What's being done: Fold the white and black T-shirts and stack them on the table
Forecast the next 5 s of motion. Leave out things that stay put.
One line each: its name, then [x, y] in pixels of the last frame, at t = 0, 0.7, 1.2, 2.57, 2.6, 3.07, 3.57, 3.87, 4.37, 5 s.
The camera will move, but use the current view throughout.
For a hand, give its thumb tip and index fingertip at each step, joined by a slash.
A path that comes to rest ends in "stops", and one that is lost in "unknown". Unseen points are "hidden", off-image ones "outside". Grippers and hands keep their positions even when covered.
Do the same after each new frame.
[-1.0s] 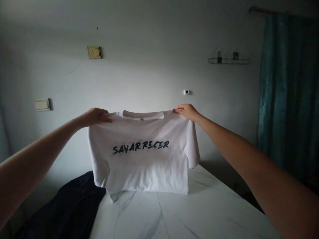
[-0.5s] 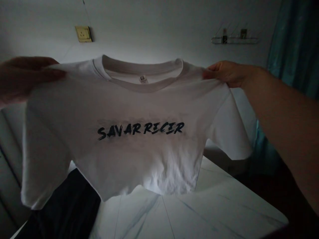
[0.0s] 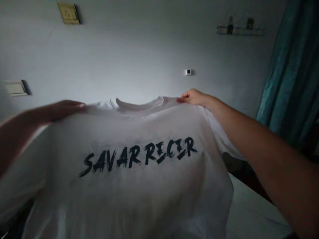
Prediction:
white T-shirt with dark lettering: [137, 189] [139, 192] [141, 199] [138, 227] [137, 227] [154, 231] [156, 223] [154, 234] [146, 212] [142, 205]
left hand: [83, 104]/[81, 111] [103, 137]/[103, 141] [119, 137]/[114, 142] unknown
right hand: [174, 100]/[181, 104] [166, 134]/[165, 138] [154, 136]/[156, 138] [268, 222]/[253, 196] [273, 222]/[262, 198] outside outside/[306, 235] [153, 170]/[145, 159] [156, 145]/[152, 142] [152, 136]/[151, 138]

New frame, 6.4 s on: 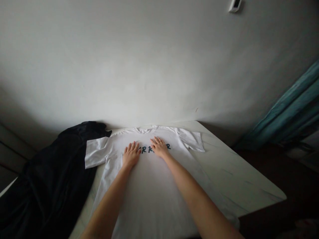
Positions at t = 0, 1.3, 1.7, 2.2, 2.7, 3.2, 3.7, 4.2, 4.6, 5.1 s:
white T-shirt with dark lettering: [150, 179] [150, 179] [150, 179] [150, 183] [149, 183] [149, 182] [149, 179] [149, 166] [148, 161] [148, 164]
left hand: [139, 150]/[138, 144] [133, 170]/[131, 159] [120, 178]/[115, 167] [141, 187]/[138, 172] [107, 217]/[106, 198] [136, 224]/[138, 199] [134, 179]/[139, 166] unknown
right hand: [151, 146]/[151, 140] [162, 155]/[160, 148] [178, 155]/[180, 148] [157, 177]/[155, 164] [185, 180]/[187, 168] [166, 208]/[163, 187] [157, 168]/[155, 159] [167, 137]/[169, 133] [149, 144]/[145, 137] [162, 133]/[160, 128]

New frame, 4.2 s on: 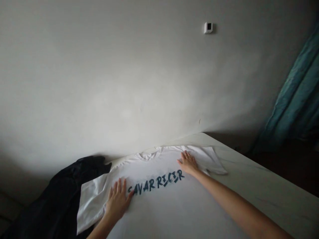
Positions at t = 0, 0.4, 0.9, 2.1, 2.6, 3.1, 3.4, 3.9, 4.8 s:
white T-shirt with dark lettering: [162, 202] [159, 198] [160, 201] [164, 217] [167, 227] [168, 230] [168, 234] [170, 238] [167, 228]
right hand: [176, 159]/[177, 153] [157, 172]/[150, 164] [169, 155]/[165, 149] [204, 157]/[200, 151] [153, 174]/[151, 167] [189, 174]/[189, 164] [164, 196]/[165, 182] [234, 223]/[236, 201] [224, 233]/[214, 215]

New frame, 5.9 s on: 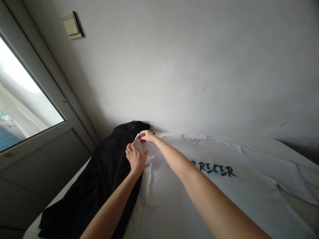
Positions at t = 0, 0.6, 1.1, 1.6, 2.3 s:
white T-shirt with dark lettering: [204, 194] [207, 198] [214, 199] [214, 205] [213, 199]
left hand: [145, 150]/[137, 143] [169, 168]/[164, 158] [153, 190]/[150, 180] [149, 201]/[149, 200] [174, 164]/[176, 162]
right hand: [139, 139]/[139, 139] [153, 133]/[152, 133] [179, 138]/[179, 138] [173, 147]/[173, 146] [188, 145]/[190, 145]

